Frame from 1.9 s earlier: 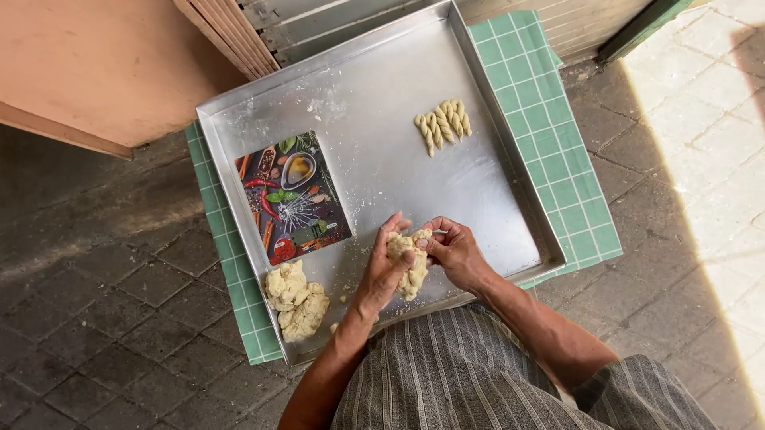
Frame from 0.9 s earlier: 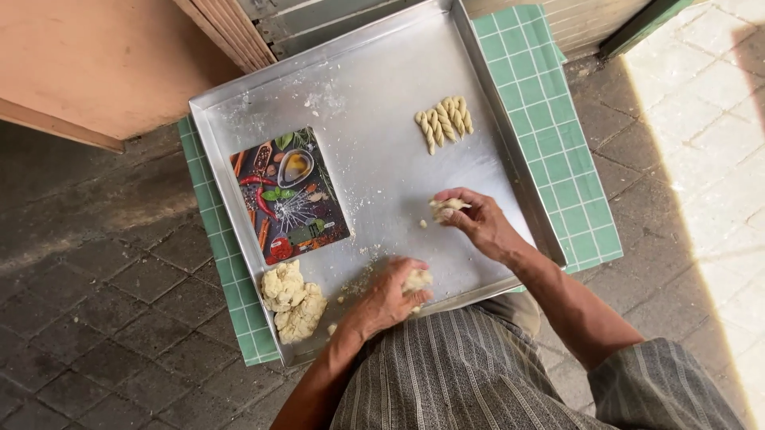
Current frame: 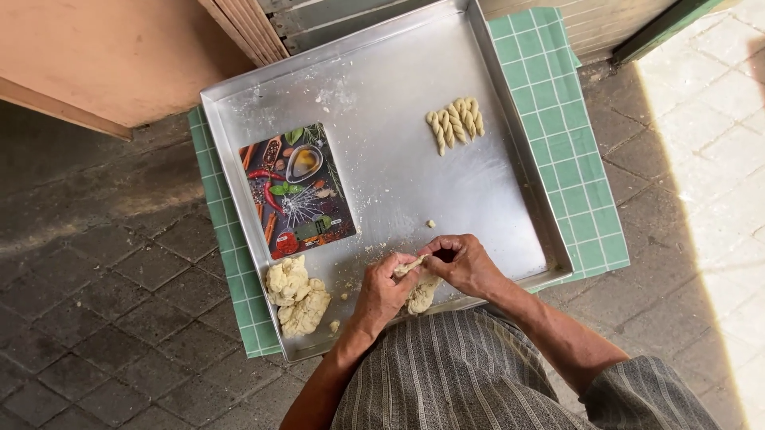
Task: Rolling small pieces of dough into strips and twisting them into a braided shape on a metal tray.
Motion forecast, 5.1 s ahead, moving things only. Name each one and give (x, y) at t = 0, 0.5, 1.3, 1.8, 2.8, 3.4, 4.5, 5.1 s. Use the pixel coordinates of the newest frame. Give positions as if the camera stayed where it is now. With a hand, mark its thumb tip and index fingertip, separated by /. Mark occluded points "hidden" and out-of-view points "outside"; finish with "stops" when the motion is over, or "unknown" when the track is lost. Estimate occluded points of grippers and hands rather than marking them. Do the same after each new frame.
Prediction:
small dough piece: (408, 268) (307, 219) (298, 192) (298, 192) (298, 192) (298, 192) (298, 192) (329, 200)
small dough scrap: hidden hidden hidden hidden (421, 256) (418, 235) stops
left hand: (419, 271)/(416, 265) (314, 213)/(318, 208) (278, 214)/(274, 198) (307, 200)/(294, 183) (374, 242)/(373, 242) (247, 190)/(246, 175) (190, 236)/(216, 200) (334, 203)/(334, 203)
right hand: (425, 264)/(422, 262) (434, 243)/(422, 243) (425, 246)/(420, 245) (425, 243)/(420, 243) (417, 264)/(412, 256) (423, 233)/(416, 230) (419, 224)/(416, 224) (414, 217)/(409, 214)

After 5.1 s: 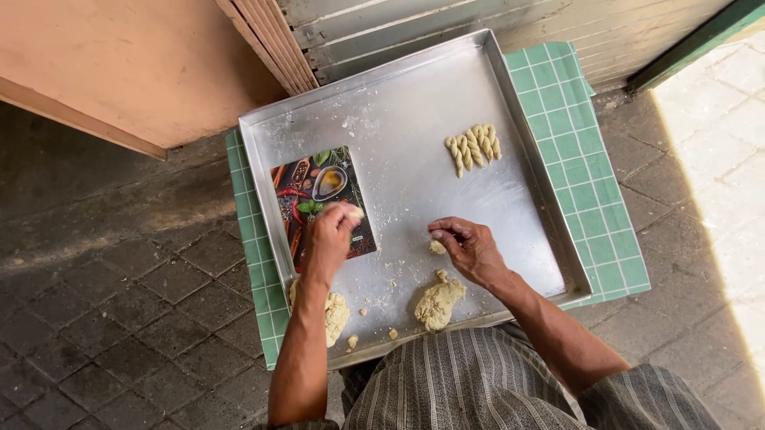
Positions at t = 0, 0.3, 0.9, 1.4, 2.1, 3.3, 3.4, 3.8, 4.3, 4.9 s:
small dough piece: (354, 214) (402, 254) (352, 230) (325, 211) (325, 211) (330, 211) (347, 215) (403, 251) (320, 206) (315, 202)
small dough scrap: (438, 247) (437, 247) (435, 247) (426, 277) stops
left hand: (356, 218)/(356, 218) (406, 263)/(405, 249) (356, 231)/(355, 222) (300, 202)/(293, 188) (273, 211)/(274, 192) (327, 216)/(328, 203) (344, 220)/(346, 211) (406, 261)/(404, 247) (324, 210)/(323, 200) (218, 237)/(234, 210)
right hand: (433, 232)/(428, 229) (411, 255)/(410, 248) (446, 252)/(437, 246) (451, 254)/(449, 248) (448, 241)/(448, 239) (449, 240)/(447, 237) (442, 243)/(436, 241) (410, 256)/(409, 251) (440, 251)/(433, 248) (452, 229)/(449, 227)

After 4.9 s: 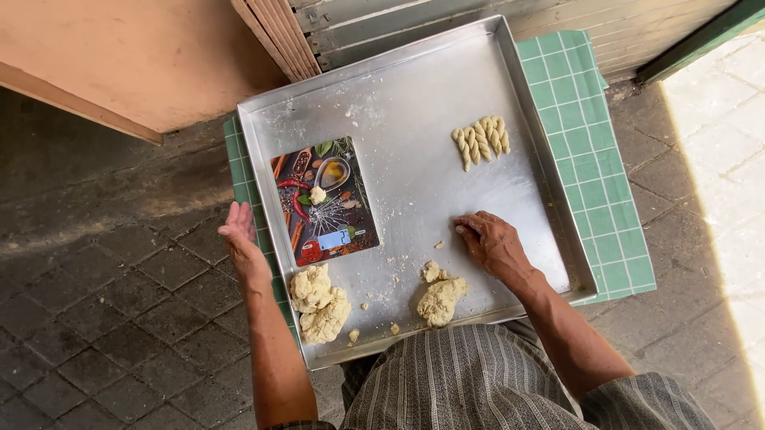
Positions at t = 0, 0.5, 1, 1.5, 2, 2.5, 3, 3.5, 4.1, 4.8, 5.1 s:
small dough piece: (318, 195) (318, 195) (318, 195) (322, 194) (408, 239) (412, 258) (349, 217) (307, 200) (307, 200) (307, 200) (330, 212)
left hand: (217, 232)/(233, 203) (205, 244)/(235, 210) (266, 204)/(265, 190) (318, 200)/(318, 188) (417, 253)/(409, 230) (421, 266)/(419, 256) (353, 217)/(352, 215) (252, 212)/(255, 198) (224, 236)/(249, 209) (256, 216)/(265, 202) (330, 208)/(320, 187)
right hand: (457, 226)/(455, 223) (456, 227)/(453, 224) (457, 228)/(454, 226) (459, 227)/(456, 226) (413, 250)/(417, 242) (427, 262)/(424, 262) (447, 251)/(450, 251) (465, 242)/(461, 237) (459, 226)/(459, 226) (465, 225)/(461, 225) (465, 238)/(464, 242)

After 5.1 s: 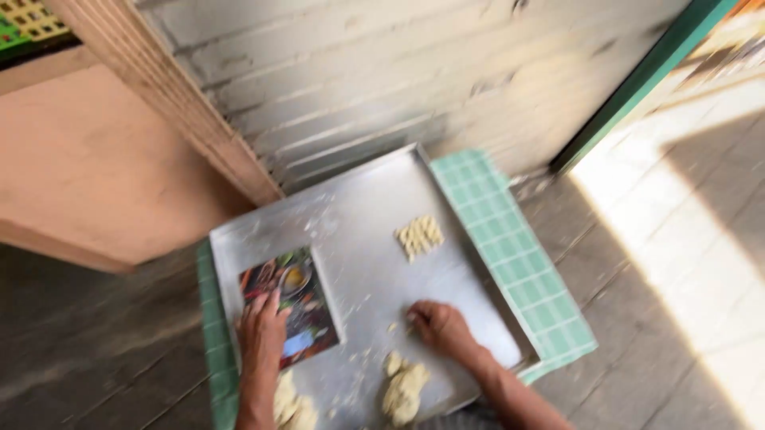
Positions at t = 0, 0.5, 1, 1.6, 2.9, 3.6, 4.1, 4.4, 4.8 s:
small dough piece: (289, 314) (328, 328) (372, 343) (372, 351) (381, 356) (378, 341) (383, 341) (377, 337) (379, 343)
left hand: (289, 311)/(278, 293) (342, 332)/(349, 332) (368, 348)/(369, 333) (362, 354)/(370, 351) (361, 363)/(371, 354) (368, 345)/(375, 336) (377, 355)/(380, 332) (365, 340)/(374, 343) (365, 338)/(371, 343)
right hand: (412, 317)/(413, 321) (351, 353)/(350, 344) (370, 340)/(368, 333) (373, 349)/(369, 329) (372, 367)/(375, 356) (372, 347)/(369, 337) (368, 342)/(374, 347) (358, 349)/(360, 336) (368, 343)/(358, 332)

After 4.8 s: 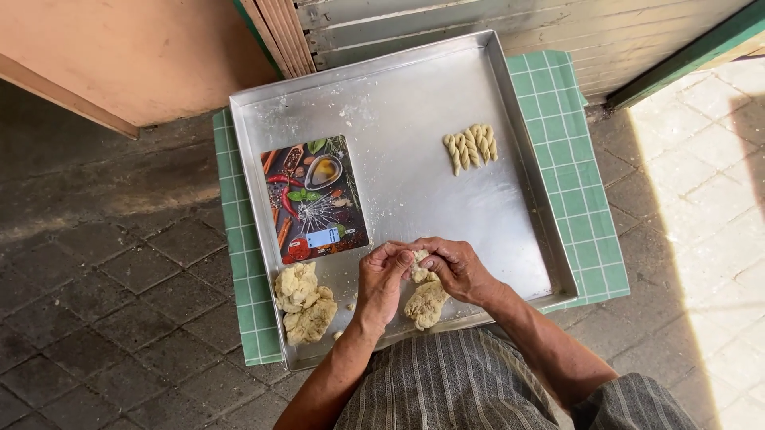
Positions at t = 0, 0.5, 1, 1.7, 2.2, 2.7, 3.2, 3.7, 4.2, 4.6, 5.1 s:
small dough piece: (420, 258) (419, 246) (424, 256) (412, 261) (411, 259) (411, 253) (417, 246) (426, 245) (415, 251) (421, 240) (420, 256)
left hand: (410, 250)/(414, 256) (417, 253)/(425, 262) (430, 265)/(423, 252) (402, 256)/(411, 260) (415, 266)/(419, 268) (412, 259)/(399, 247) (403, 250)/(413, 232) (412, 242)/(423, 249) (407, 246)/(415, 254) (413, 241)/(410, 235) (408, 245)/(419, 256)
right hand: (415, 256)/(405, 243) (424, 240)/(417, 246) (430, 245)/(423, 246) (418, 261)/(417, 261) (419, 260)/(418, 261) (412, 258)/(410, 244) (413, 258)/(415, 250) (433, 242)/(432, 238) (421, 251)/(418, 247) (429, 243)/(423, 238) (429, 252)/(420, 248)

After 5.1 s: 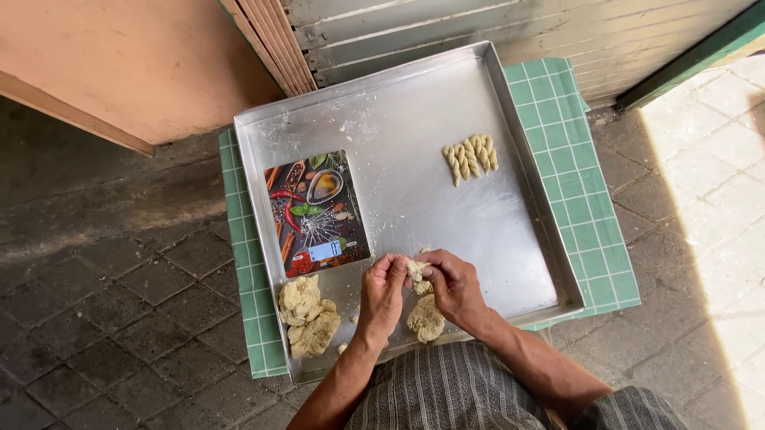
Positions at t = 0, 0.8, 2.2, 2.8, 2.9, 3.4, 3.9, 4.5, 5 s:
small dough piece: (415, 270) (421, 266) (410, 255) (417, 253) (418, 251) (425, 261) (422, 271) (415, 269) (425, 263)
left hand: (402, 259)/(414, 270) (411, 267)/(415, 262) (401, 259)/(402, 255) (410, 254)/(413, 256) (412, 253)/(410, 247) (409, 252)/(425, 264) (414, 270)/(428, 280) (412, 280)/(410, 274) (421, 272)/(426, 268)
right hand: (423, 265)/(414, 262) (429, 257)/(426, 258) (413, 263)/(410, 244) (430, 249)/(424, 242) (416, 264)/(419, 243) (426, 267)/(435, 258) (422, 272)/(422, 267) (423, 273)/(414, 268) (437, 259)/(420, 247)

